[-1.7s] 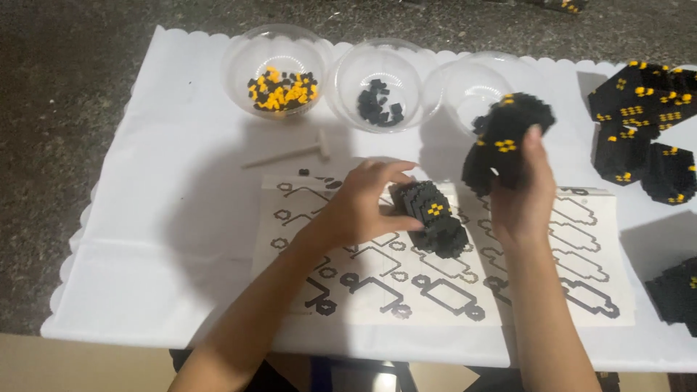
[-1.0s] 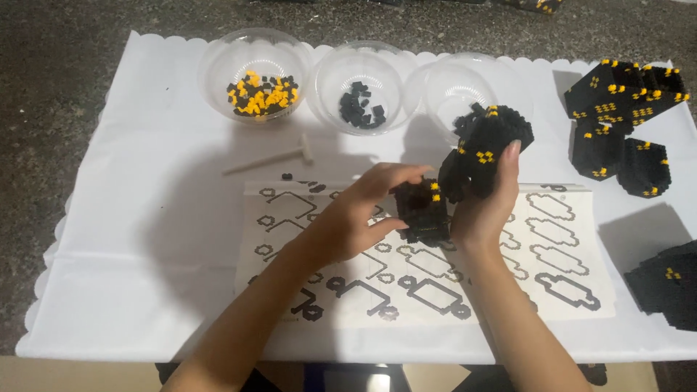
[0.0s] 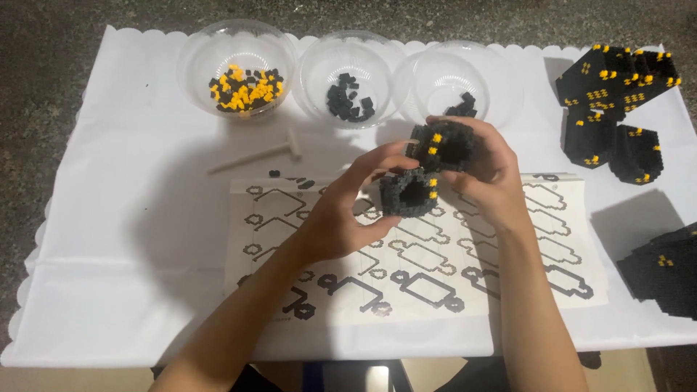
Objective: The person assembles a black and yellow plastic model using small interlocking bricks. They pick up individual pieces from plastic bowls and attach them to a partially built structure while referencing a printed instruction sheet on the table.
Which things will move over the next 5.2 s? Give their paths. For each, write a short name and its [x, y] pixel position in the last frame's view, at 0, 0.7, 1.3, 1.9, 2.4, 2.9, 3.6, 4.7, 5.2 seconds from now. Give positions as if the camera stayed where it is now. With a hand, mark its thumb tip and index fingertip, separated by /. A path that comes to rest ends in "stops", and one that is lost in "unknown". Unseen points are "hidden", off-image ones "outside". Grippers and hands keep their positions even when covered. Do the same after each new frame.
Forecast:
smaller black and yellow brick section: [409, 193] [412, 191] [415, 189] [397, 194] [399, 217] [411, 227] [412, 223] [433, 237] [453, 262]
larger black and yellow brick section with prongs: [442, 147] [443, 146] [443, 146] [442, 144] [443, 142] [431, 151] [422, 153] [422, 154] [414, 157]
left hand: [401, 217]/[402, 138] [404, 216]/[397, 138] [399, 215]/[394, 138] [407, 220]/[398, 157] [422, 241]/[415, 183] [429, 256]/[425, 189] [426, 253]/[425, 184] [447, 249]/[447, 213] [440, 246]/[472, 244]
right hand: [439, 177]/[446, 122] [438, 178]/[445, 119] [438, 178]/[445, 119] [438, 173]/[443, 122] [442, 169]/[450, 119] [431, 173]/[436, 125] [427, 173]/[427, 126] [424, 178]/[429, 127] [419, 178]/[424, 133]

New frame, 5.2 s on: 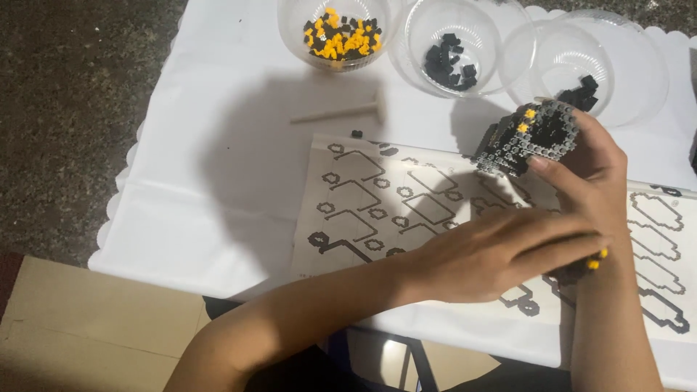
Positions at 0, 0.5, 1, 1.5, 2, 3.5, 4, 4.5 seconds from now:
smaller black and yellow brick section: [577, 261] [566, 244] [472, 118] [477, 131] [494, 152] [517, 177] stops
larger black and yellow brick section with prongs: [529, 136] [527, 131] [554, 124] [584, 133] [604, 128] [416, 126] [407, 120] [404, 133]
left hand: [541, 240]/[601, 245] [514, 236]/[588, 220] [482, 177]/[471, 63] [474, 189]/[478, 81] [495, 197]/[496, 92] [400, 150]/[424, 101] [404, 166]/[416, 101] [404, 196]/[422, 126]
right hand: [530, 160]/[550, 110] [537, 148]/[554, 103] [581, 122]/[564, 97] [649, 122]/[598, 90] [675, 128]/[623, 84] [447, 103]/[425, 105] [417, 124]/[418, 87] [403, 163]/[417, 102]

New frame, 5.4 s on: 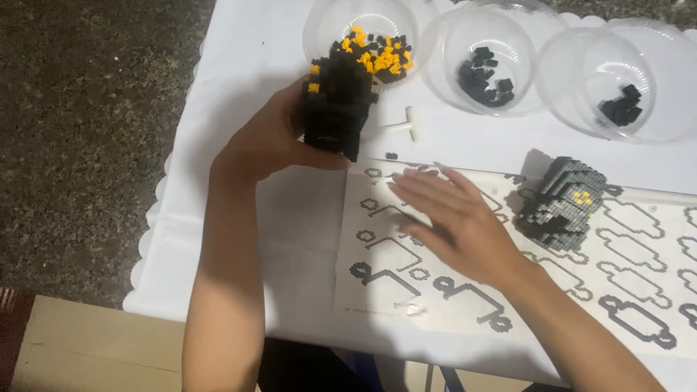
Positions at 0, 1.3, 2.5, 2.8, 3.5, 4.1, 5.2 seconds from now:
larger black and yellow brick section with prongs: [337, 106] [348, 130] [357, 149] [358, 150] [358, 142] [362, 134] [361, 115]
left hand: [345, 180]/[353, 89] [342, 181]/[368, 121] [343, 190]/[375, 141] [342, 192]/[374, 142] [344, 189]/[374, 132] [352, 183]/[376, 125] [356, 173]/[372, 97]
right hand: [405, 227]/[390, 187] [395, 239]/[378, 204] [408, 208]/[417, 163] [394, 207]/[401, 158] [393, 211]/[394, 171] [393, 212]/[395, 167] [397, 207]/[394, 165]

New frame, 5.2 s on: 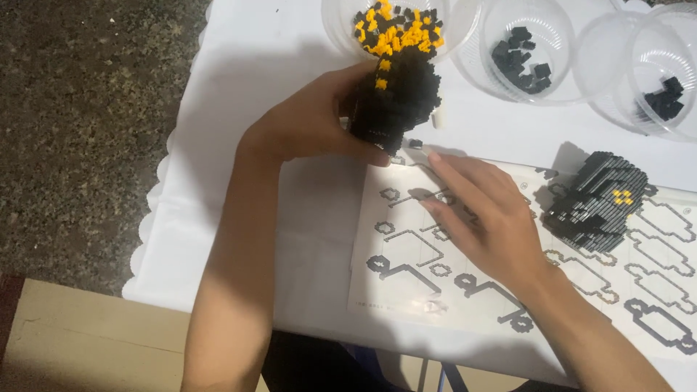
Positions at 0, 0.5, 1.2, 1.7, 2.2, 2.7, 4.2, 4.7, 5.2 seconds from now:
larger black and yellow brick section with prongs: [395, 98] [398, 106] [441, 130] [450, 130] [448, 126] [448, 123] [426, 75] [428, 76] [438, 89]
left hand: [387, 164]/[408, 79] [387, 172]/[414, 86] [430, 193]/[459, 123] [439, 199]/[463, 141] [437, 193]/[467, 120] [438, 190]/[465, 120] [437, 140]/[440, 83] [436, 148]/[443, 87] [442, 159]/[455, 86]
right hand: [428, 203]/[432, 157] [424, 208]/[418, 178] [475, 193]/[474, 173] [470, 194]/[483, 168] [467, 198]/[476, 173] [466, 196]/[475, 169] [464, 193]/[470, 169] [464, 192]/[467, 170] [470, 190]/[487, 151]

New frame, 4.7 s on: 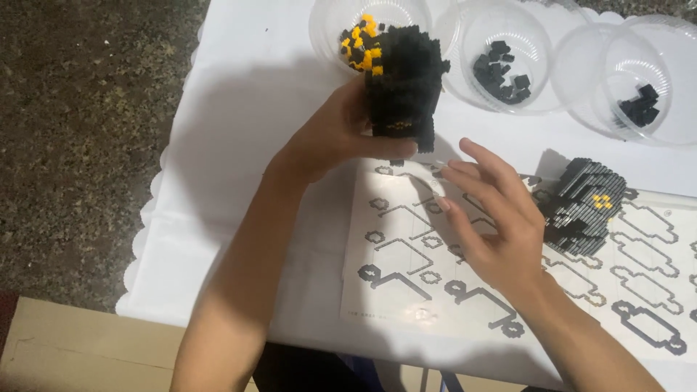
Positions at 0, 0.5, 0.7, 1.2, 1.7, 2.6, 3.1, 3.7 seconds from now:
larger black and yellow brick section with prongs: [404, 86] [414, 98] [440, 132] [476, 193] [493, 178] [491, 175] [502, 166] [495, 165]
left hand: [415, 154]/[420, 97] [420, 164]/[431, 95] [434, 193]/[455, 114] [454, 233]/[493, 162] [458, 223]/[484, 141] [468, 191]/[500, 115] [434, 154]/[453, 118] [365, 177]/[388, 153]
right hand: [444, 195]/[445, 174] [449, 193]/[463, 156] [457, 213]/[519, 125] [453, 231]/[500, 153] [466, 207]/[508, 145] [459, 203]/[496, 143] [468, 194]/[525, 138] [465, 191]/[516, 137]

